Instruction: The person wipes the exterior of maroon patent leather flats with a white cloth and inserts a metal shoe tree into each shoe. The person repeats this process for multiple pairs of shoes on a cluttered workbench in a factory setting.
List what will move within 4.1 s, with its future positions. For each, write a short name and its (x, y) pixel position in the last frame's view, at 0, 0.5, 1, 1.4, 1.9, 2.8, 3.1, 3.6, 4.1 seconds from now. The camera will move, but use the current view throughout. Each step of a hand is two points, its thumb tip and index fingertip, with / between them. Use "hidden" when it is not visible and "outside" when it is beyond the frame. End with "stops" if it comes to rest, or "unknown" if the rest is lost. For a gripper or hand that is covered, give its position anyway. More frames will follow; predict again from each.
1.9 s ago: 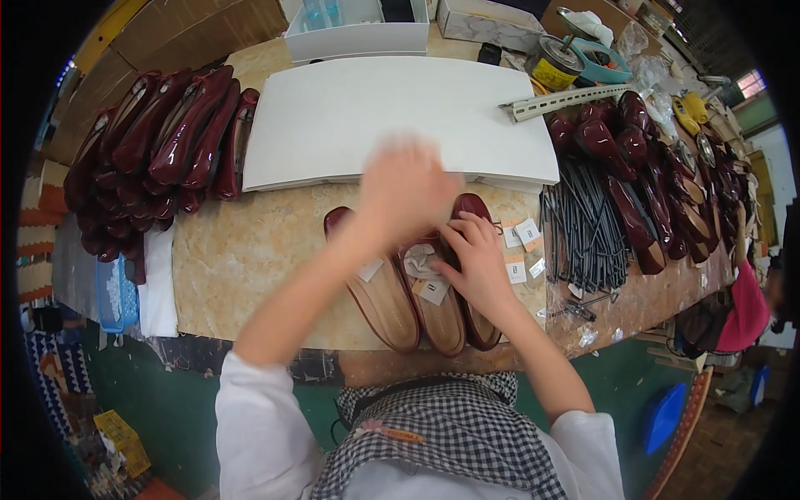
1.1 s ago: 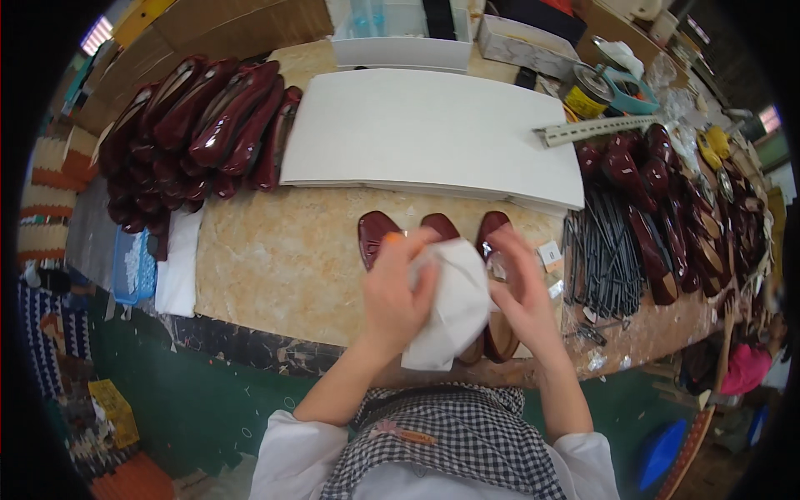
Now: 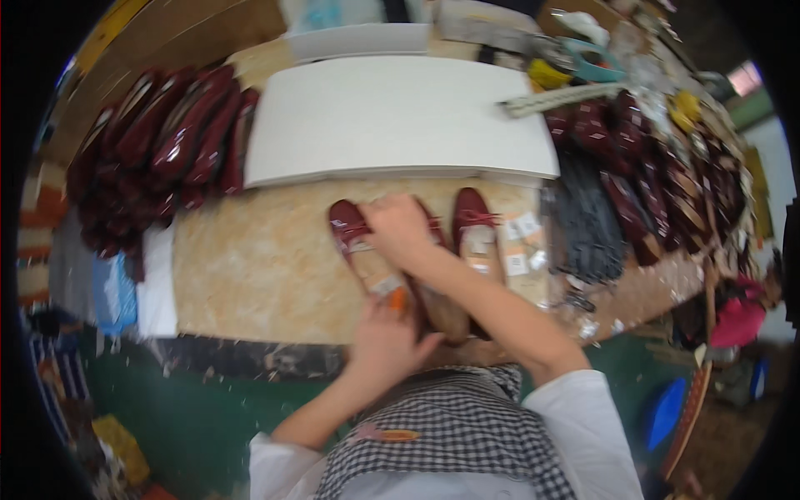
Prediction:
maroon patent flat shoe: (368, 259) (377, 251) (381, 240) (378, 225) (370, 233) (298, 262) stops
maroon patent flat shoe: (440, 294) (440, 294) (440, 294) (440, 294) (440, 294) (401, 249) (390, 237) (381, 245) (349, 268)
white stuffing paper: (431, 258) (431, 258) (431, 258) (431, 258) (418, 247) (395, 227) (388, 222) (383, 227) hidden
white stuffing paper: (361, 245) (375, 212) (380, 199) (376, 188) (370, 199) hidden hidden hidden hidden
dark gray shoe support rod: hidden hidden (608, 226) (440, 238) (394, 229) (289, 272) stops
dark gray shoe support rod: hidden hidden hidden hidden hidden (531, 207) (426, 244) (404, 250) (343, 279)
left hand: (431, 334)/(404, 301) (336, 273)/(380, 261) (330, 257)/(398, 250) (334, 248)/(369, 225) (342, 270)/(369, 243) (375, 268)/(412, 256) (379, 256)/(388, 235) (354, 279)/(387, 257) (446, 281)/(427, 241)
right hand: (370, 238)/(364, 201) (585, 219)/(592, 223) (602, 221)/(609, 228) (474, 280)/(469, 247) (412, 255)/(412, 223) (553, 249)/(553, 235) (453, 289)/(443, 259) (415, 278)/(416, 252) (590, 232)/(596, 232)

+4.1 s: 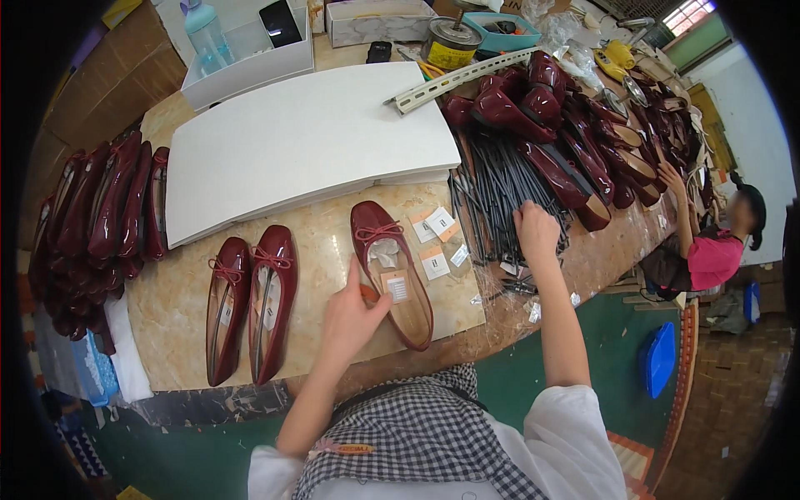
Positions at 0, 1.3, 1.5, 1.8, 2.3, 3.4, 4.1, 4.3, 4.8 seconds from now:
maroon patent flat shoe: (228, 310) (228, 310) (228, 310) (228, 310) (142, 317) hidden hidden hidden hidden
maroon patent flat shoe: (271, 302) (271, 302) (271, 302) (271, 302) (155, 325) hidden hidden hidden hidden
maroon patent flat shoe: (391, 275) (305, 270) (305, 277) (339, 292) (180, 349) hidden hidden hidden hidden
maroon patent flat shoe: hidden hidden hidden hidden hidden (639, 162) (487, 179) (388, 282) (341, 296)
maroon patent flat shoe: hidden hidden hidden hidden hidden (616, 134) (526, 152) (472, 326) (429, 319)
dark gray shoe support rod: (520, 206) (329, 264) (315, 268) (350, 296) hidden hidden hidden hidden hidden
left hand: (365, 299)/(340, 262) (292, 294)/(313, 269) (308, 305)/(327, 272) (338, 317)/(322, 291) (177, 357)/(168, 348) unknown
right hand: (520, 211)/(528, 209) (359, 299)/(344, 278) (337, 304)/(330, 275) (387, 304)/(376, 274) (416, 280)/(405, 263) (608, 170)/(617, 161) (522, 248)/(531, 242) (445, 341)/(450, 323) (597, 117)/(608, 110)

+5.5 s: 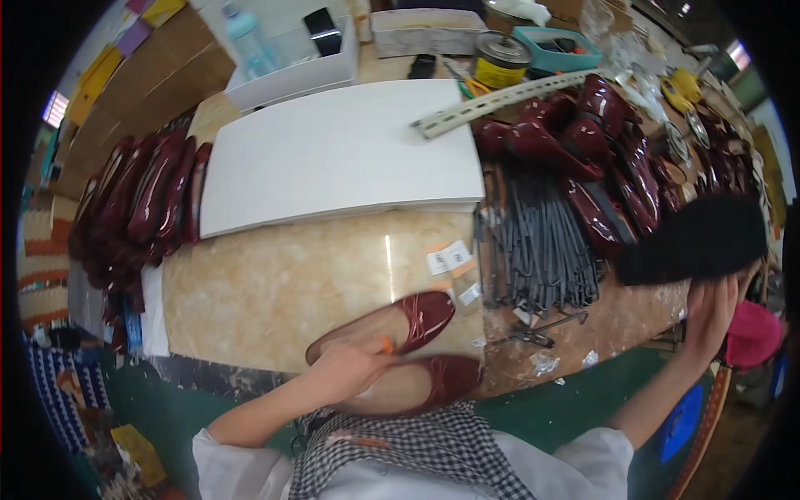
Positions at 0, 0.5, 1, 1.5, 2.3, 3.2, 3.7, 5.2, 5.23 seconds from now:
maroon patent flat shoe: (381, 330) (307, 303) (311, 278) stops
maroon patent flat shoe: (691, 240) (350, 317) (373, 300) (373, 294) (374, 285) (372, 294) stops
white stuffing paper: hidden hidden (302, 168) (345, 268) (385, 312) (372, 277) stops
white stuffing paper: hidden hidden hidden hidden hidden (306, 159) (304, 309) (309, 274) (309, 274)
white stuffing paper: hidden hidden hidden hidden hidden hidden hidden (343, 261) (369, 285)
left hand: (382, 373)/(392, 360) (293, 336)/(277, 308) (314, 155)/(300, 120) (388, 304)/(386, 281) (417, 366)/(404, 336) (329, 171)/(322, 158) (292, 294)/(288, 274) (379, 327)/(366, 311) (376, 357)/(368, 342)
right hand: (721, 276)/(720, 251) (385, 331)/(383, 303) (385, 359)/(378, 321) (431, 321)/(444, 284) (409, 301)/(395, 278) (420, 306)/(431, 263) (347, 312)/(337, 264) (416, 280)/(407, 260) (412, 286)/(395, 269)

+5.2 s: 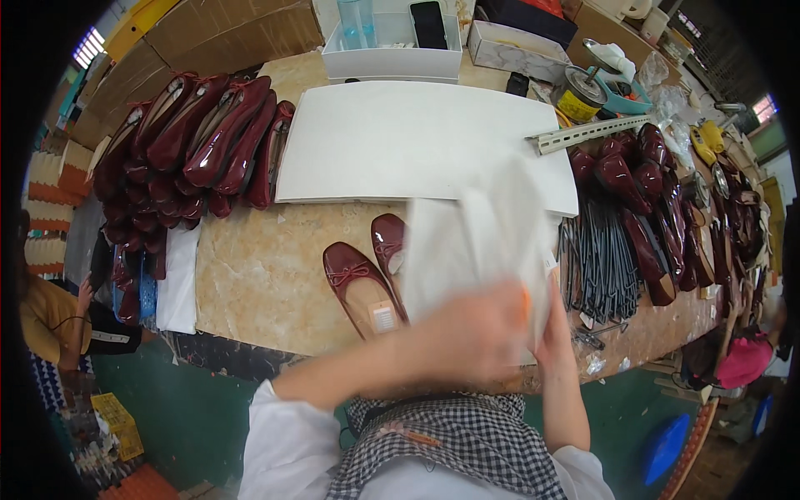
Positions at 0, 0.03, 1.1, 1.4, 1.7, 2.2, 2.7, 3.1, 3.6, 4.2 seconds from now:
maroon patent flat shoe: (364, 297) (364, 297) (360, 298) (370, 305) (378, 309) (378, 309) (384, 278) (396, 265) (373, 283) (297, 288)
maroon patent flat shoe: (391, 250) (391, 250) (391, 250) (391, 250) (391, 250) (391, 250) (391, 250) (391, 250) (391, 250) (392, 286)
white stuffing paper: (478, 250) (495, 277) (364, 297) (359, 287) (357, 291) (357, 291) (375, 242) (394, 240) (362, 253) hidden
dark gray shoe support rod: hidden hidden hidden hidden hidden (612, 262) (554, 235) (426, 260) (378, 294) (289, 298)
left hand: (510, 316)/(501, 301) (512, 345)/(508, 330) (423, 350)/(404, 330) (380, 337)/(377, 312) (370, 346)/(433, 292) (300, 299)/(294, 279) (345, 283)/(401, 278) (381, 286)/(400, 262) (339, 302)/(375, 290) (367, 284)/(373, 262)
right hand: (533, 278)/(514, 259) (530, 282)/(506, 265) (366, 290)/(359, 250) (362, 278)/(351, 247) (417, 354)/(382, 336) (607, 259)/(614, 266) (554, 278)/(558, 256) (454, 311)/(444, 282) (434, 316)/(431, 286) (606, 279)/(614, 280)

